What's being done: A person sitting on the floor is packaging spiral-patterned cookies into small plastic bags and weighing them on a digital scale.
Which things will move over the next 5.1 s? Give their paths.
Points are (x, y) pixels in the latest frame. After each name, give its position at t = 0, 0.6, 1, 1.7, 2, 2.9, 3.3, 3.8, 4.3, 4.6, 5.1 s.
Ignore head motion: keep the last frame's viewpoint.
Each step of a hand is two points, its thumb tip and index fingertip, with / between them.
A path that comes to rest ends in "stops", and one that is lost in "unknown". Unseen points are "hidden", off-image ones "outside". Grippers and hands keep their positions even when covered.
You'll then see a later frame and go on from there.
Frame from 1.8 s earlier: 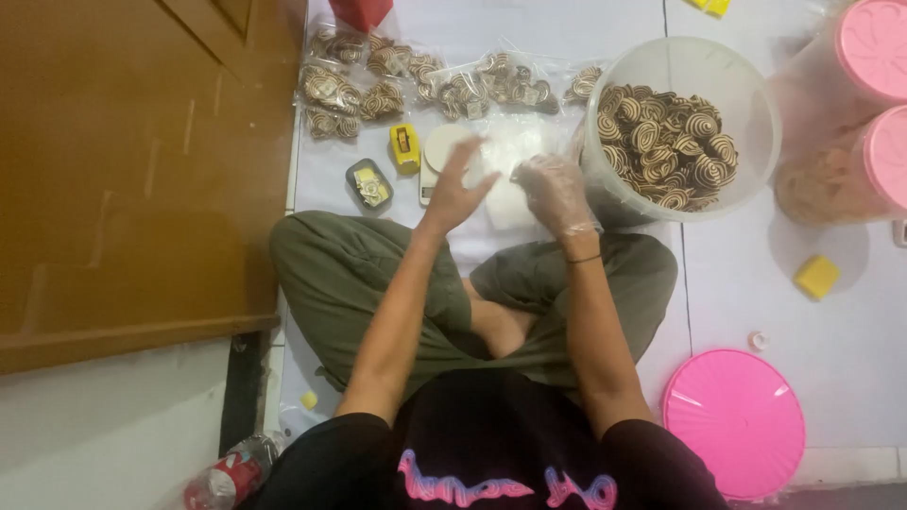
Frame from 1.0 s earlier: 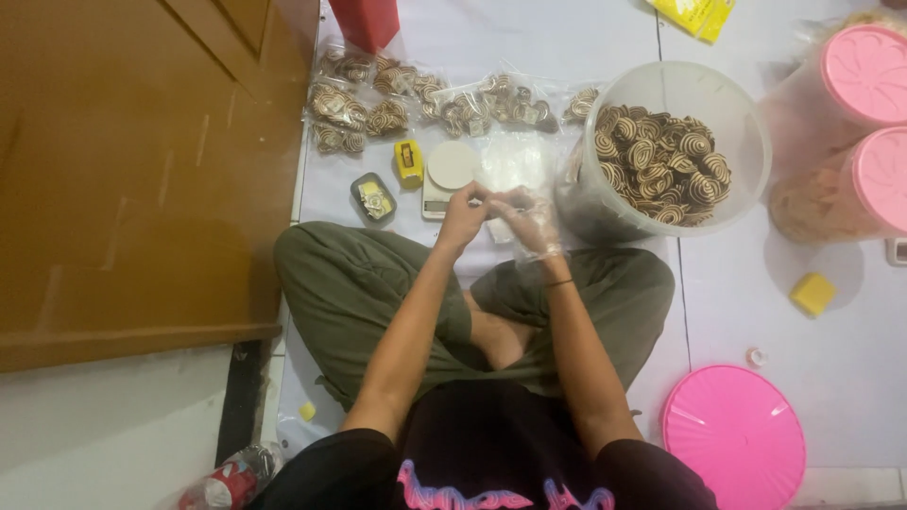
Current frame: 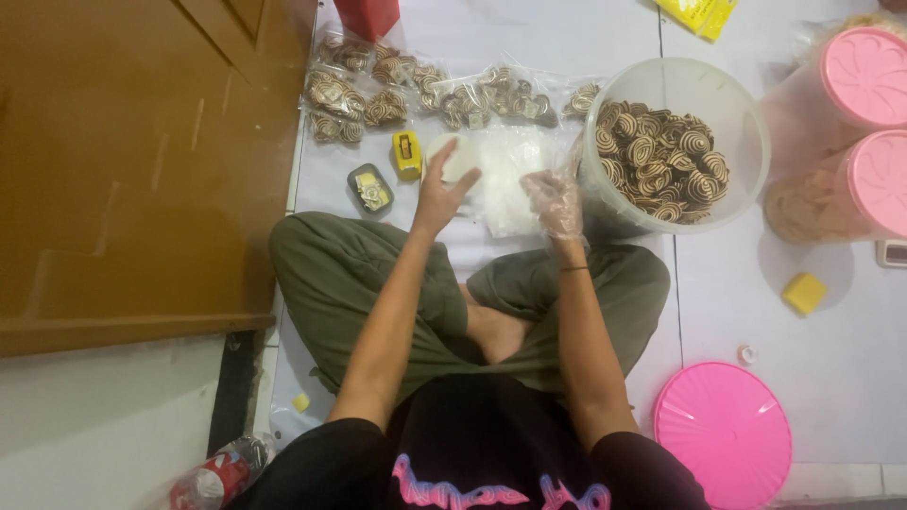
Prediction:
small clear plastic bag: (465, 184) (467, 187) (463, 182) (504, 195) (511, 192) (533, 168) (535, 163) (540, 167) (544, 170) (541, 179) (526, 187)
spiral cookie: hidden hidden hidden hidden hidden hidden (629, 142) (636, 137) (558, 163) (543, 180) (519, 207)
left hand: (480, 170)/(458, 142) (462, 160)/(473, 171) (465, 156)/(458, 156) (491, 177)/(506, 185) (505, 178)/(520, 168) (529, 156)/(544, 141) (529, 155)/(535, 147) (537, 153)/(551, 141) (536, 153)/(554, 137) (528, 163)/(543, 148) (521, 160)/(538, 165)
right hand: (523, 185)/(526, 178) (531, 183)/(536, 187) (558, 176)/(560, 175) (537, 187)/(538, 164) (618, 154)/(631, 133) (594, 170)/(606, 141) (627, 144)/(627, 132) (634, 138)/(632, 121) (556, 165)/(560, 149) (573, 147)/(573, 149) (596, 177)/(605, 136)

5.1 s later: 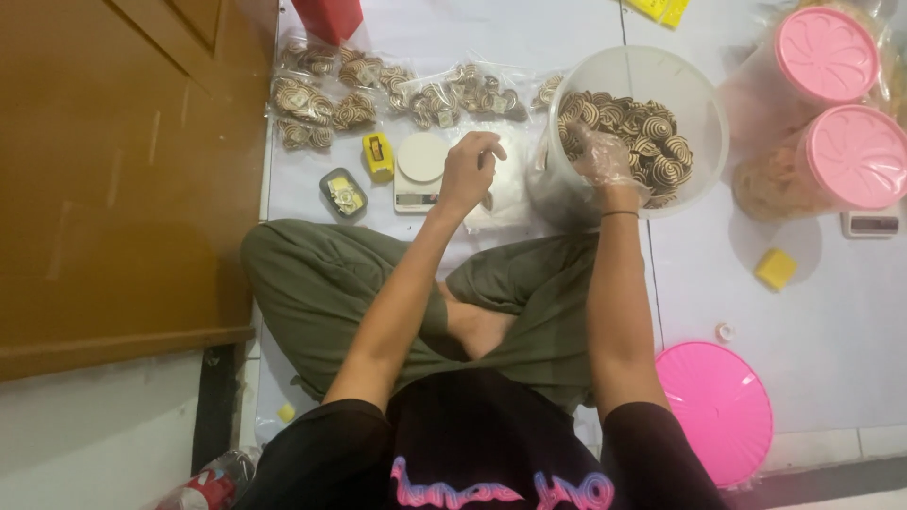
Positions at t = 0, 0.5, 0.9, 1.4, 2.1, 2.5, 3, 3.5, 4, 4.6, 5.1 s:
small clear plastic bag: (495, 180) (499, 171) (499, 174) (494, 186) (511, 171) (508, 176) (512, 184) (515, 187) (514, 187) (515, 179) (513, 178)
spiral cookie: hidden hidden hidden (589, 133) (526, 151) (519, 164) (519, 192) (516, 200) (516, 202) hidden hidden
left hand: (487, 154)/(504, 158) (487, 156)/(503, 136) (492, 150)/(500, 158) (493, 159)/(505, 159) (507, 157)/(521, 139) (501, 157)/(519, 141) (503, 165)/(523, 152) (495, 164)/(515, 165) (505, 156)/(518, 151) (501, 155)/(522, 150) (510, 167)/(512, 141)
right hand: (563, 168)/(569, 127) (574, 144)/(577, 126) (578, 133)/(580, 122) (580, 138)/(582, 134) (525, 145)/(526, 147) (530, 153)/(511, 166) (522, 190)/(516, 185) (543, 167)/(532, 153) (560, 158)/(567, 140) (567, 147)/(579, 148) (587, 142)/(591, 127)

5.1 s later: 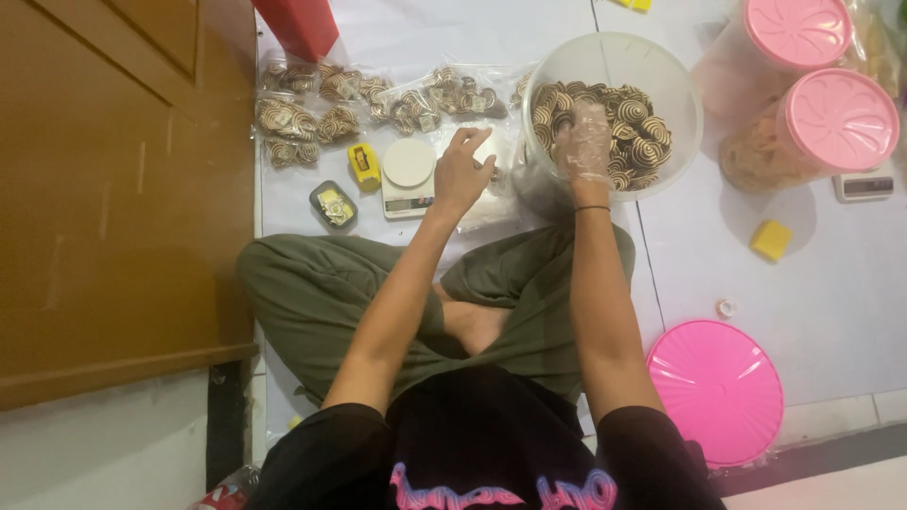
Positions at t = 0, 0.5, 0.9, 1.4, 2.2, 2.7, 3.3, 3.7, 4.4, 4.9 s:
small clear plastic bag: (495, 170) (491, 176) (484, 176) (476, 178) (473, 172) (474, 176) (488, 170) (489, 162) (488, 163) (469, 167)
spiral cookie: hidden hidden (562, 112) (481, 168) (474, 180) (475, 183) hidden hidden hidden hidden
spiral cookie: hidden hidden hidden hidden hidden hidden (520, 125) (494, 152) (492, 166) hidden
left hand: (491, 158)/(490, 133) (486, 170)/(479, 139) (478, 169)/(476, 140) (462, 170)/(480, 143) (459, 168)/(470, 139) (462, 168)/(473, 140) (481, 168)/(481, 134) (479, 167)/(487, 120) (466, 164)/(480, 128) (454, 160)/(468, 139)
right hand: (567, 127)/(569, 112) (552, 147)/(552, 137) (565, 118)/(562, 97) (473, 178)/(480, 167) (552, 107)/(548, 98) (538, 140)/(548, 141) (522, 140)/(532, 129) (508, 159)/(515, 160) (497, 141)/(491, 119) (512, 141)/(526, 124)

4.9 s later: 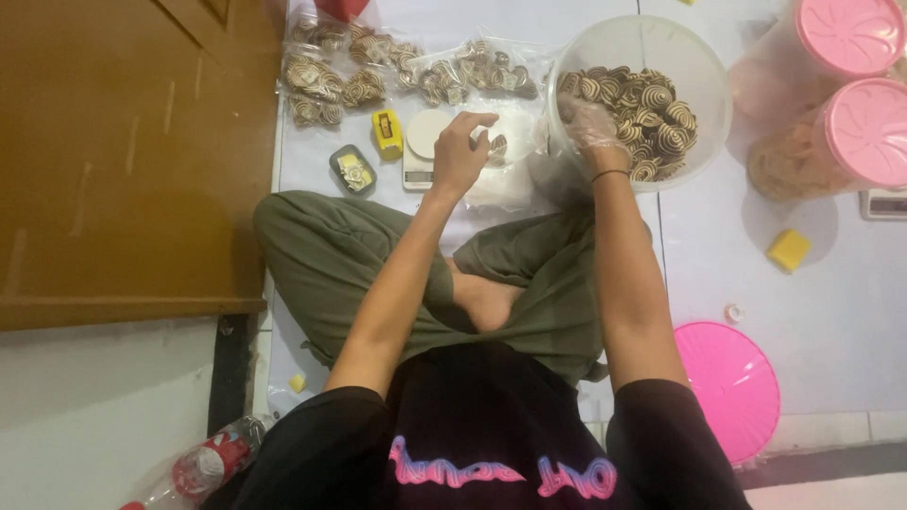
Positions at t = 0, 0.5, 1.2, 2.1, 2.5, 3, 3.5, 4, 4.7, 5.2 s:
small clear plastic bag: (496, 146) (508, 169) (500, 157) (482, 158) (458, 152) (454, 153) (455, 158) (464, 163) (469, 158) (471, 156)
spiral cookie: hidden hidden (580, 77) (484, 155) hidden hidden hidden hidden hidden hidden
spiral cookie: hidden hidden hidden hidden hidden hidden hidden hidden (565, 125) (489, 134)
left hand: (482, 138)/(498, 118) (492, 159)/(510, 140) (488, 149)/(501, 122) (460, 139)/(481, 120) (445, 135)/(458, 113) (444, 134)/(457, 118) (450, 132)/(463, 123) (460, 139)/(466, 144) (464, 133)/(467, 132) (475, 126)/(470, 102)
right hand: (541, 126)/(556, 110) (546, 129)/(558, 119) (574, 67)/(578, 65) (492, 158)/(481, 145) (534, 125)/(530, 137) (554, 127)/(559, 106) (558, 126)/(547, 125) (544, 128)/(551, 108) (558, 118)/(562, 129) (484, 129)/(490, 128)

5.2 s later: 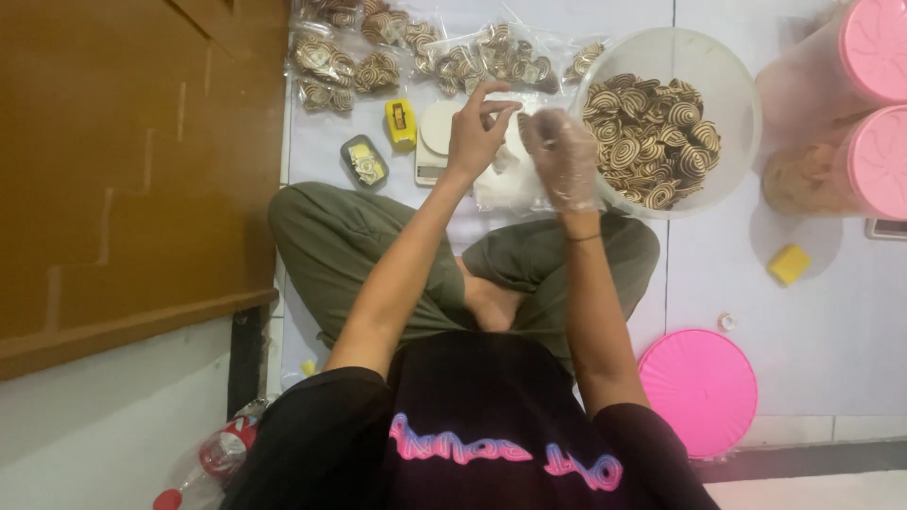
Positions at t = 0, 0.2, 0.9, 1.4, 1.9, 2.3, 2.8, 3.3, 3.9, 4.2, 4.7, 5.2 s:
small clear plastic bag: (503, 146) (502, 148) (495, 154) (499, 151) (500, 148) (502, 151) (484, 144) (493, 144) (457, 143) (471, 152) (500, 165) (496, 159)
spiral cookie: (529, 129) (510, 134) (494, 165) hidden hidden hidden hidden hidden hidden hidden hidden hidden
spiral cookie: hidden hidden hidden (624, 93) (508, 136) (505, 145) hidden hidden hidden hidden hidden hidden
left hand: (510, 114)/(508, 87) (508, 116)/(507, 93) (500, 122)/(500, 102) (504, 118)/(505, 97) (503, 107)/(504, 92) (504, 115)/(509, 99) (485, 116)/(486, 100) (441, 118)/(437, 111) (471, 152)/(462, 136) (474, 147)/(433, 140) (503, 134)/(495, 113) (498, 122)/(500, 123)
right hand: (523, 123)/(530, 123) (511, 139)/(510, 123) (597, 112)/(596, 99) (613, 75)/(611, 105) (511, 145)/(506, 126) (511, 151)/(512, 135) (483, 174)/(499, 146) (502, 131)/(504, 136) (502, 138)/(501, 141) (505, 135)/(508, 139) (505, 155)/(519, 143) (618, 142)/(639, 132)

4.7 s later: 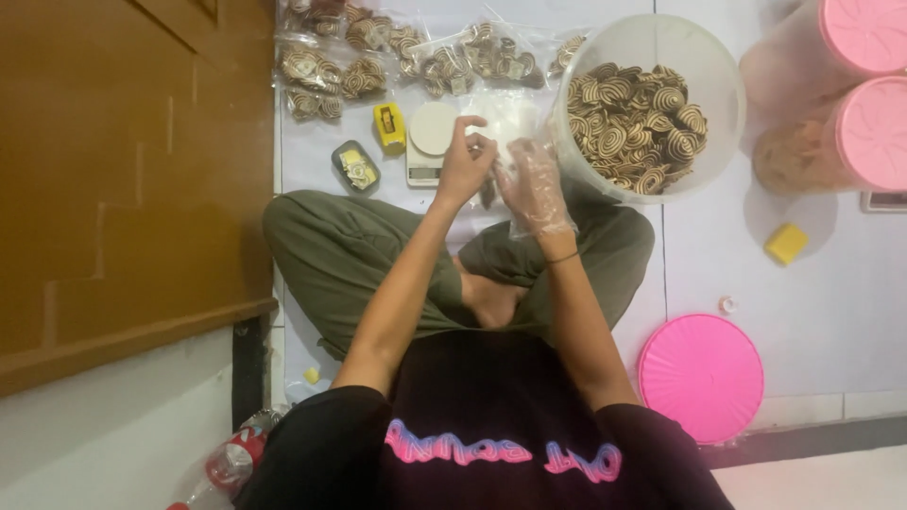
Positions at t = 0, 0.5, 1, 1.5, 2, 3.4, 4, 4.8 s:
small clear plastic bag: (490, 176) (487, 170) (519, 165) (507, 183) (511, 174) (520, 173) (524, 173) (531, 166)
spiral cookie: hidden hidden hidden hidden (613, 123) (524, 168) hidden hidden
left hand: (493, 146)/(483, 125) (486, 134)/(488, 135) (500, 148)/(507, 149) (519, 149)/(514, 150) (517, 151)/(525, 135) (515, 150)/(524, 123) (519, 150)/(528, 120) (526, 147)/(534, 111)
right hand: (494, 166)/(508, 154) (607, 147)/(628, 136) (585, 159)/(581, 135) (563, 168)/(575, 139) (595, 133)/(596, 112) (572, 140)/(572, 113) (572, 143)/(573, 133) (534, 140)/(532, 134)

